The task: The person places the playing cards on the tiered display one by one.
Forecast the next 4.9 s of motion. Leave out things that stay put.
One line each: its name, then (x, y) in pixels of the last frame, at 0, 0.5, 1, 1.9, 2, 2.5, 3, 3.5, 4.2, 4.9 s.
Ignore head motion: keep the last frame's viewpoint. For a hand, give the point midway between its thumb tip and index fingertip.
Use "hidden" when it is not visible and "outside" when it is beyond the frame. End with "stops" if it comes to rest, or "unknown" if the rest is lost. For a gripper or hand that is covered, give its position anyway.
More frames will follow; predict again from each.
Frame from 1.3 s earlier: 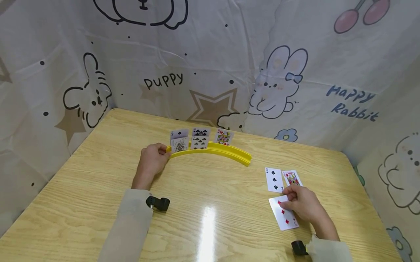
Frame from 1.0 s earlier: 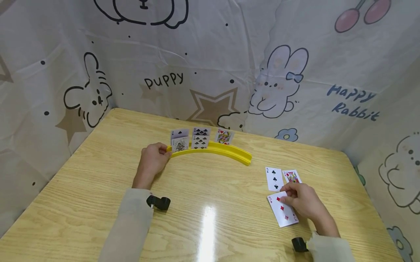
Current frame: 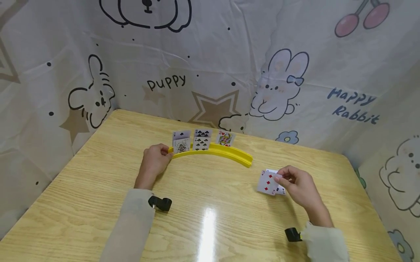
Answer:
three of diamonds card: (268, 183) (263, 175) (255, 168) (240, 158) (239, 157) (233, 153) (227, 149) (224, 147) stops
right hand: (274, 175) (269, 169) (261, 164) (246, 155) (244, 154) (238, 149) (234, 146) (230, 145) stops

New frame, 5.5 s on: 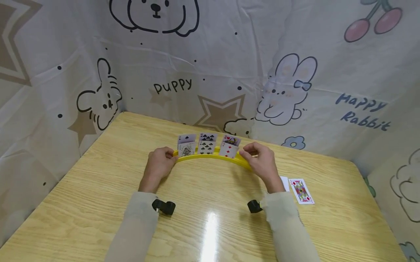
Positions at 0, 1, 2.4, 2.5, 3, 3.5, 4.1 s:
right hand: (241, 150) (255, 159) (276, 170) (277, 170) (280, 174) (281, 177) (280, 180)

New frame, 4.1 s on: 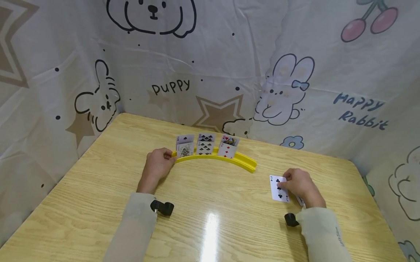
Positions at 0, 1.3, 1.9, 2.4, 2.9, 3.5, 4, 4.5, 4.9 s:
three of clubs card: (280, 188) (277, 189) (277, 182) (275, 172) (272, 167) (265, 157) (257, 152) (253, 150) (251, 149)
right hand: (279, 180) (278, 179) (280, 172) (279, 165) (277, 160) (270, 152) (263, 147) (259, 145) (257, 145)

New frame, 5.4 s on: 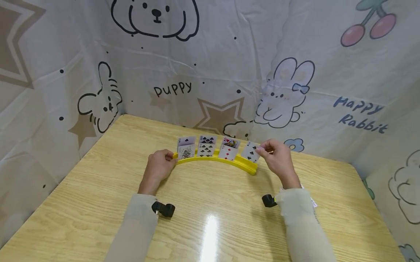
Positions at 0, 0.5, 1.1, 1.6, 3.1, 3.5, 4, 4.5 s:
jack of diamonds card: (314, 203) (314, 203) (314, 203) (314, 203) (314, 203) (314, 203) (312, 197) (311, 195)
right hand: (257, 149) (256, 150) (256, 153) (265, 158) (288, 170) (292, 175) (296, 181) (296, 184)

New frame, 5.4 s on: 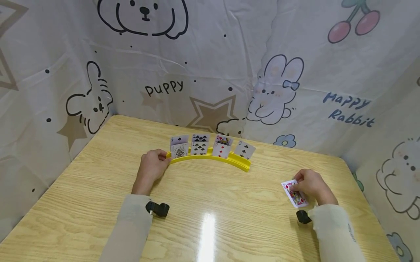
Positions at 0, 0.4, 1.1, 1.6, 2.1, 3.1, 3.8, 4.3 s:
jack of diamonds card: (295, 194) (295, 196) (290, 191) (279, 180) (265, 171) (244, 161) (238, 158) (236, 158)
right hand: (290, 184) (288, 185) (287, 178) (281, 169) (271, 162) (254, 157) (248, 155) (246, 156)

